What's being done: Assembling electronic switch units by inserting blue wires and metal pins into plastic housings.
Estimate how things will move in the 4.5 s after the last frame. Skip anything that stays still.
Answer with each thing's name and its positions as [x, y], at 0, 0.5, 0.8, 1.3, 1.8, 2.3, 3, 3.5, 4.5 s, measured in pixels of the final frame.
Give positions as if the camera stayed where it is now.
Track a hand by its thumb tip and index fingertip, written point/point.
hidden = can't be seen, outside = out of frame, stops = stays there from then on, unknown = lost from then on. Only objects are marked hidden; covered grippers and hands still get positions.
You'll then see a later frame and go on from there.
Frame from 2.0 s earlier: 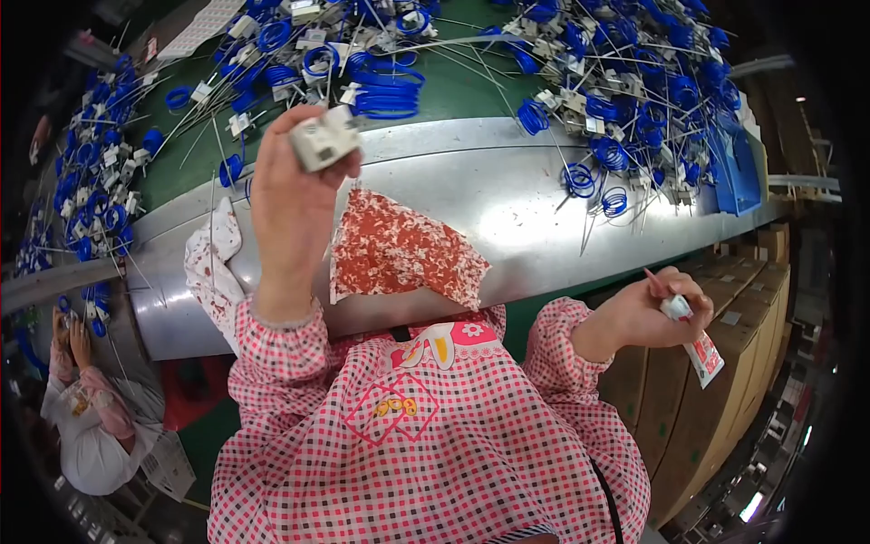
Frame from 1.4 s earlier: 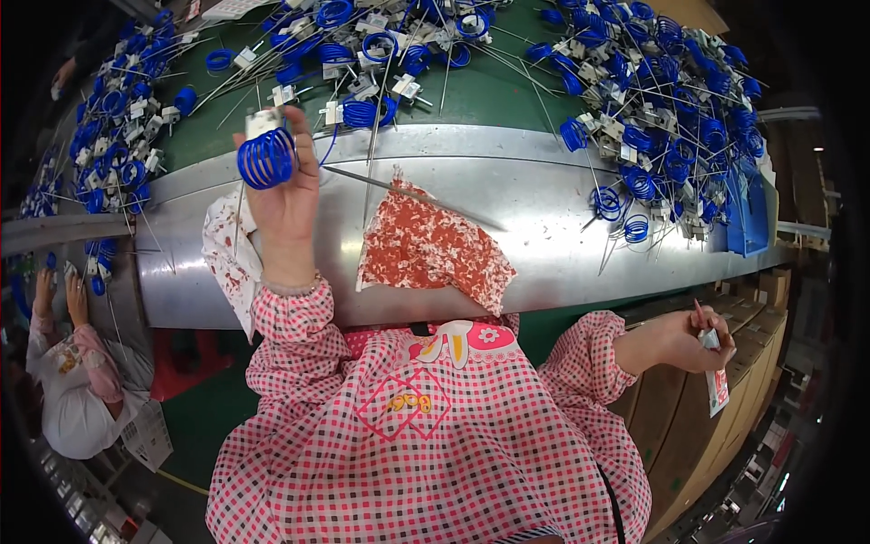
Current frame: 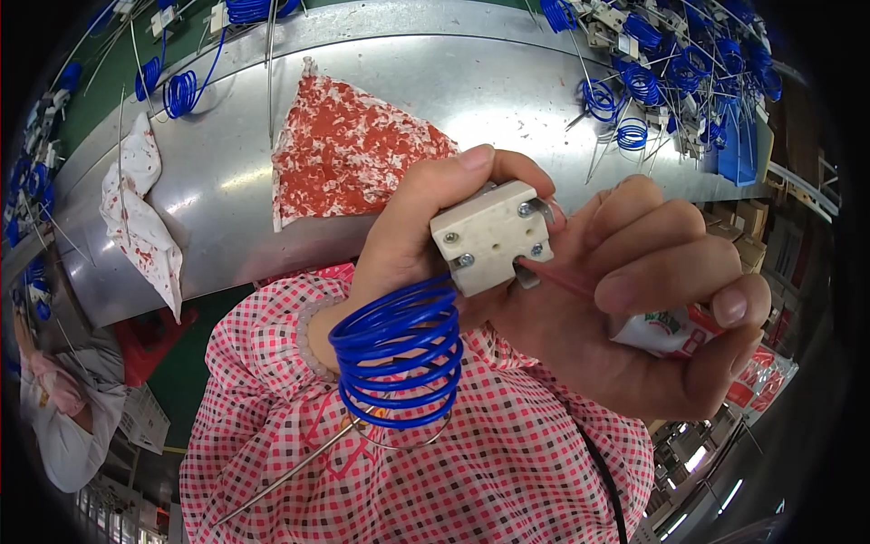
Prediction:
white switch with blue coil and metal probe: [492, 238] [491, 237] [510, 250] [510, 263] [515, 279] [516, 282] [518, 276] [466, 181] hidden
red and white glue tube with nozzle: [693, 343] [676, 366] [672, 398] [734, 443] [770, 424] [793, 399] [799, 307] [733, 271] [720, 269]
left hand: [459, 135]/[536, 173] [455, 131]/[538, 170] [488, 155]/[558, 185] [490, 165]/[563, 216] [503, 175]/[560, 225] [469, 175]/[526, 212] [447, 158]/[503, 181] [401, 84]/[456, 94] [172, 69]/[162, 58]
right hand: [745, 346]/[758, 297] [724, 428]/[672, 341] [678, 490]/[646, 412] [673, 484]/[649, 431] [687, 504]/[665, 449] [686, 489]/[665, 451] [755, 401]/[724, 361] [789, 304]/[772, 254] [742, 246]/[735, 228]

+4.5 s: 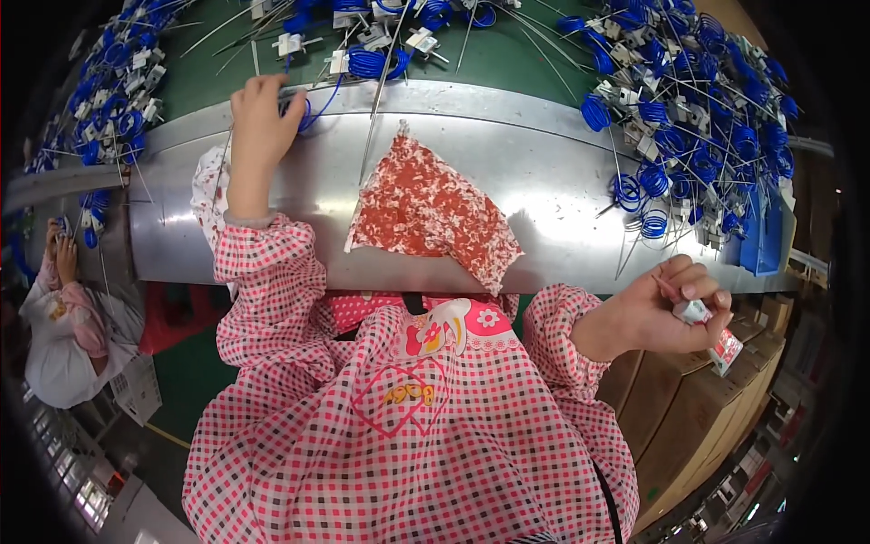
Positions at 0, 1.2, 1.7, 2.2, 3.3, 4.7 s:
white switch with blue coil and metal probe: hidden [70, 182] [463, 220] [503, 285] [517, 271] [519, 275]
red and white glue tube with nozzle: [707, 329] [686, 259] [680, 312] [644, 387] [606, 363] [616, 365]
left hand: [293, 90]/[285, 77] [75, 222]/[70, 152] [395, 194]/[490, 167] [444, 268]/[536, 230] [461, 241]/[549, 226] [471, 239]/[552, 248]
right hand: [728, 309]/[720, 292] [727, 282]/[700, 207] [687, 341]/[700, 293] [659, 431]/[642, 369] [603, 440]/[590, 346] [620, 383]/[617, 336]

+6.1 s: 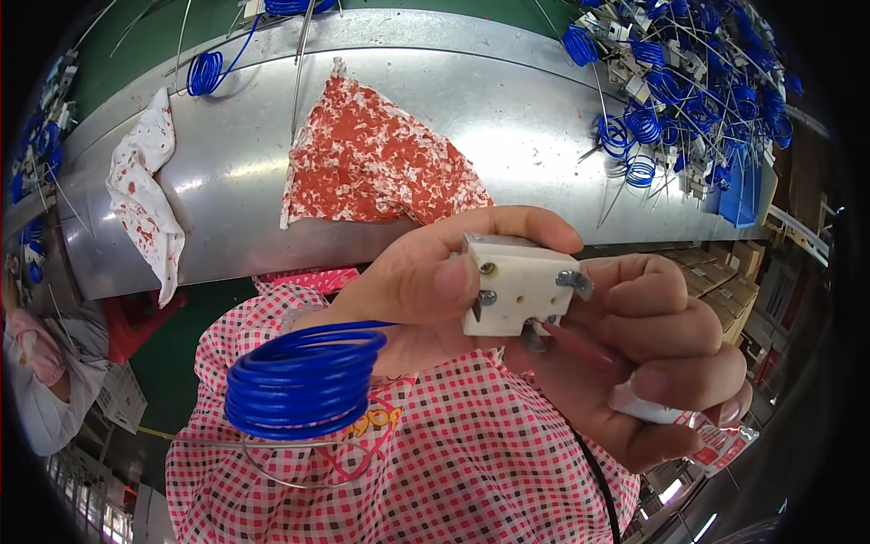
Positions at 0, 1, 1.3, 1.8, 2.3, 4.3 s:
white switch with blue coil and metal probe: [518, 288] [512, 281] [505, 282] [520, 32] hidden hidden
white switch with blue coil and metal probe: [252, 2] [252, 2] [252, 2] [252, 2] [252, 2] [476, 258]
red and white glue tube with nozzle: [673, 418] [677, 406] [681, 400] [717, 352] [705, 356] [669, 379]
left hand: [454, 264]/[561, 237] [452, 217]/[561, 230] [435, 236]/[557, 229] [484, 12]/[512, 5] [556, 55]/[572, 38] [403, 294]/[522, 190]
right hand: [693, 471]/[685, 407] [678, 484]/[731, 406] [682, 482]/[733, 405] [732, 376]/[747, 347] [718, 374]/[730, 356] [690, 433]/[730, 360]

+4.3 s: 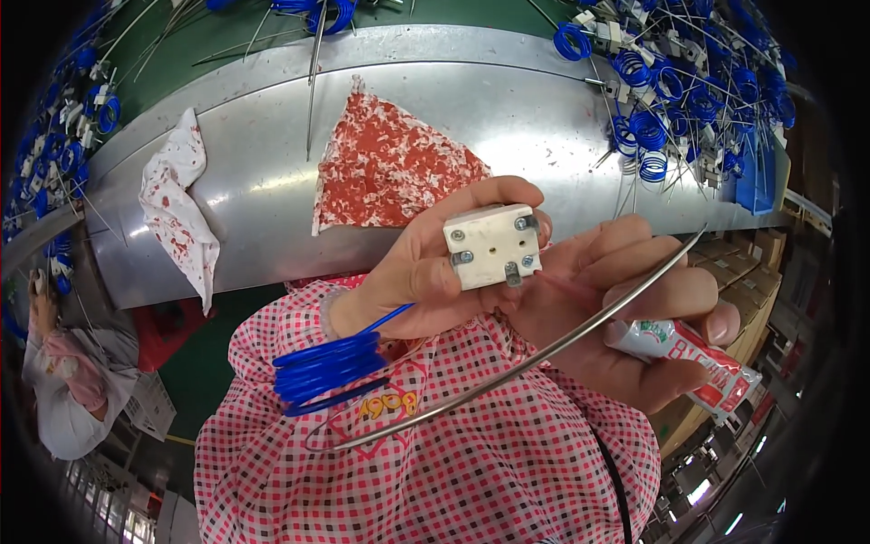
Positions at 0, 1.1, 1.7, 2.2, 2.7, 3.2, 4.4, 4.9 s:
white switch with blue coil and metal probe: [492, 246] [491, 246] [486, 238] [498, 249] [489, 247] [500, 244] [507, 268] [508, 266]
red and white glue tube with nozzle: [676, 352] [658, 346] [640, 368] [621, 410] [636, 386] [645, 395] [641, 422] [632, 404]
left hand: [431, 279]/[535, 189] [447, 277]/[536, 186] [450, 253]/[535, 186] [462, 263]/[544, 214] [469, 254]/[551, 217] [481, 253]/[549, 218] [481, 274]/[561, 255] [484, 280]/[559, 254]
right hand: [700, 407]/[730, 328] [689, 417]/[696, 320] [649, 448]/[719, 329] [615, 475]/[677, 410] [642, 457]/[701, 359] [642, 453]/[698, 376] [633, 461]/[685, 397] [602, 458]/[632, 394]

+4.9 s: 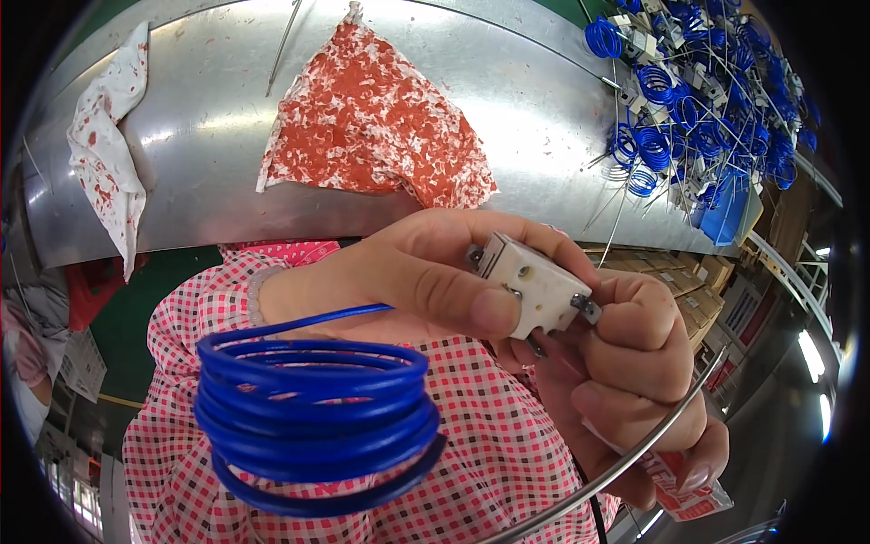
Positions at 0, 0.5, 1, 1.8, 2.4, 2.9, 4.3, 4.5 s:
white switch with blue coil and metal probe: [533, 287] [530, 284] [530, 277] [132, 153] [211, 69] outside [673, 191] [670, 164]
red and white glue tube with nozzle: [663, 471] [672, 460] [679, 454] [423, 216] hidden hidden [335, 98] [335, 98]
left hand: [530, 320]/[566, 267] [507, 302]/[568, 268] [481, 293]/[564, 258] [94, 196]/[152, 98] [234, 87]/[206, 35] unknown
right hand: [615, 510]/[682, 475] [639, 511]/[704, 470] [655, 501]/[722, 449] [397, 173]/[397, 139] [278, 217]/[306, 3] outside [679, 215]/[680, 183] [681, 187]/[679, 153]

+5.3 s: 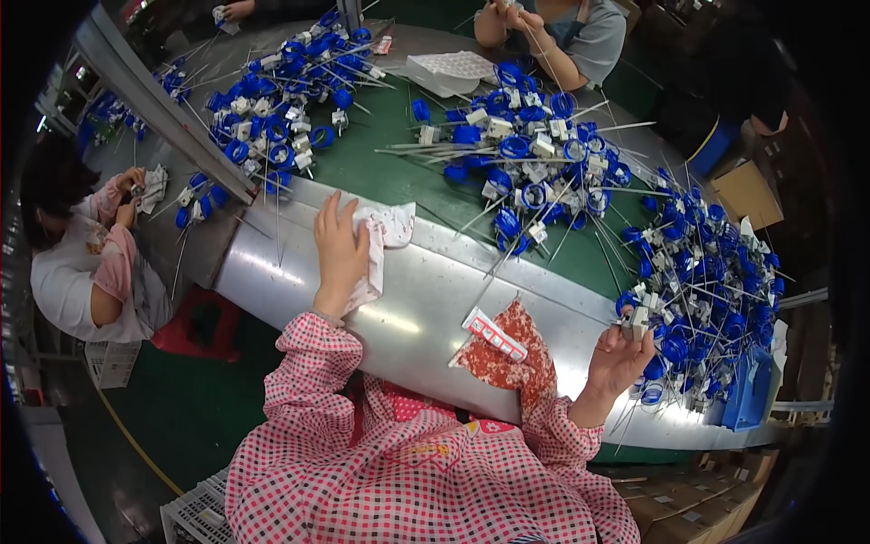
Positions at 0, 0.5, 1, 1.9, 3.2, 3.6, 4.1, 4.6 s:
white switch with blue coil and metal probe: [635, 321] [591, 338] [602, 366] [587, 318] [551, 346] [582, 327] [584, 338] [574, 342]
small red and white packet: [382, 45] hidden hidden outside hidden hidden [351, 285] [351, 285]
left hand: [358, 217]/[351, 195] [400, 15]/[400, 13] [394, 46]/[392, 43] [379, 4]/outside [393, 313]/[401, 299] [379, 272]/[380, 258] [422, 232]/[423, 219] [484, 285]/[504, 260]
right hand: [651, 332]/[640, 312] [608, 330]/[594, 326] [615, 351]/[600, 353] [603, 314]/[590, 305] [564, 334]/[538, 299] [610, 316]/[588, 306] [606, 341]/[607, 323] [602, 321]/[577, 295]

